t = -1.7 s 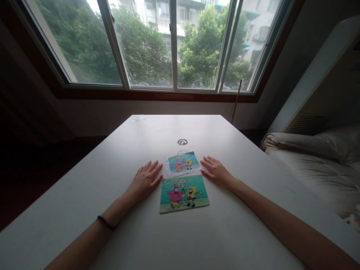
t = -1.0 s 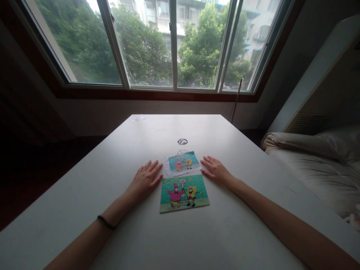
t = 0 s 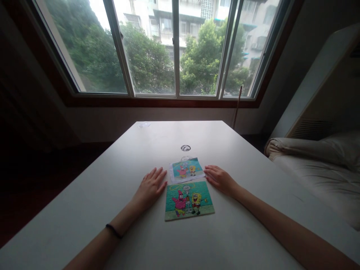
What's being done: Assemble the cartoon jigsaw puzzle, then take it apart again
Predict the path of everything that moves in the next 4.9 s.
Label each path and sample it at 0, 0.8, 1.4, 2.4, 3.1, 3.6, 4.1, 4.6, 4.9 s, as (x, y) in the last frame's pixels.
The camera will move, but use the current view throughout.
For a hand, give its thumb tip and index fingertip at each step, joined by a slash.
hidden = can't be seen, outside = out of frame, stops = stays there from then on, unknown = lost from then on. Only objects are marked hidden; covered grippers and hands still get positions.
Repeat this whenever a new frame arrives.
cartoon jigsaw puzzle: (189, 200) (188, 199) (187, 203) (189, 202) (209, 197) (223, 188) (252, 175) (264, 177) (264, 177)
left hand: (166, 182)/(167, 172) (177, 217)/(175, 188) (176, 221)/(174, 185) (175, 211)/(178, 189) (174, 208)/(173, 186) (172, 208)/(175, 189) (171, 205)/(175, 188) stops
right hand: (208, 178)/(203, 173) (202, 204)/(198, 184) (205, 221)/(196, 184) (206, 217)/(196, 189) (219, 208)/(209, 180) (205, 224)/(196, 193) (237, 184)/(233, 177) (198, 201)/(193, 177) (199, 201)/(193, 178)

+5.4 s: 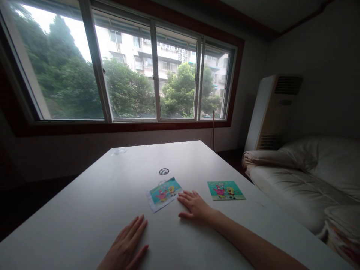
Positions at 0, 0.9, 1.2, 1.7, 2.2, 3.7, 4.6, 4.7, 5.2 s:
cartoon reference picture sheet: (165, 194) (192, 188) (196, 191) (200, 194) stops
right hand: (179, 217)/(176, 198) (183, 212)/(186, 190) (188, 215)/(191, 191) (197, 213)/(199, 200) (174, 256)/(166, 226) (174, 252)/(166, 228) unknown

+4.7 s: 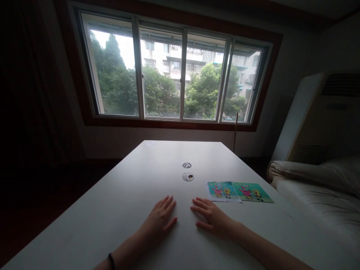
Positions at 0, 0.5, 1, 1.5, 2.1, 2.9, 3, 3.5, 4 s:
cartoon jigsaw puzzle: (252, 193) (252, 193) (252, 193) (252, 193) (252, 193) (252, 193) (252, 193) (252, 193) (241, 192)
cartoon reference picture sheet: (222, 191) (222, 191) (222, 191) (223, 190) (201, 182) (195, 182) stops

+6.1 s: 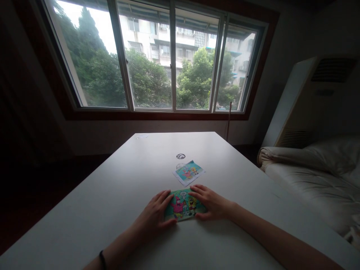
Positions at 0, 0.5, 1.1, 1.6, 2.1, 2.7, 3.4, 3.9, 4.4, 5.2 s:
cartoon jigsaw puzzle: (184, 205) (183, 204) (182, 199) (183, 198) (183, 197) (186, 199) (186, 198) (182, 194) (183, 200) (185, 198)
left hand: (174, 220)/(175, 195) (173, 221)/(176, 201) (174, 215)/(181, 208) (173, 211)/(179, 208) (174, 214)/(179, 206) (167, 210)/(178, 204) (165, 205)/(171, 202) (168, 197)/(170, 196) (173, 202)/(173, 195) (171, 196)/(169, 195)
right hand: (198, 220)/(188, 195) (196, 217)/(188, 197) (193, 209)/(189, 205) (195, 207)/(189, 206) (196, 206)/(190, 205) (197, 208)/(194, 189) (196, 205)/(194, 187) (195, 192)/(194, 188) (196, 193)/(193, 188) (199, 187)/(195, 187)

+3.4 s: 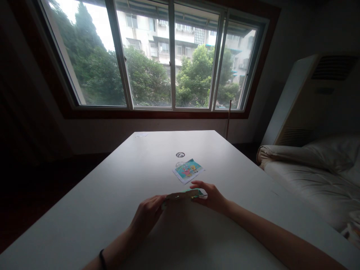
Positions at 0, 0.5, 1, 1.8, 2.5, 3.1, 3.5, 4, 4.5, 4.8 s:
left hand: (164, 203)/(170, 200) (167, 195)/(168, 194) (172, 199)/(172, 192) (169, 194)/(168, 193) (167, 191)/(166, 192) (168, 191)/(166, 193) (169, 194)/(167, 194) (168, 192)/(165, 193) (169, 195)/(164, 195) (167, 196)/(164, 195)
right hand: (195, 202)/(192, 185) (194, 190)/(193, 186) (195, 190)/(192, 186) (198, 184)/(193, 185) (198, 183)/(196, 183) (199, 183)/(197, 182) (199, 185)/(199, 182) (199, 183)/(201, 184) (198, 183)/(198, 184) (195, 188)/(195, 185)

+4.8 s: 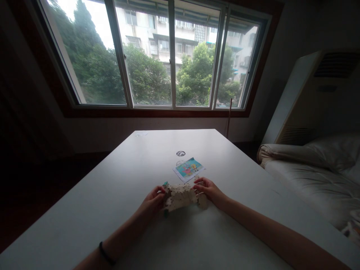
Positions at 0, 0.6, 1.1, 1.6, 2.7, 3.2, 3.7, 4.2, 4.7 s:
left hand: (168, 194)/(164, 193) (169, 195)/(166, 192) (170, 196)/(165, 194) (170, 195)/(168, 194) (171, 201)/(172, 192) (173, 203)/(175, 190) (173, 205)/(174, 193) (173, 204)/(173, 197) (175, 206)/(176, 201)
right hand: (196, 187)/(196, 184) (194, 198)/(194, 190) (196, 197)/(193, 190) (196, 195)/(193, 190) (195, 198)/(191, 193) (191, 200)/(189, 192) (197, 195)/(192, 193) (190, 209)/(186, 194) (191, 202)/(184, 198)

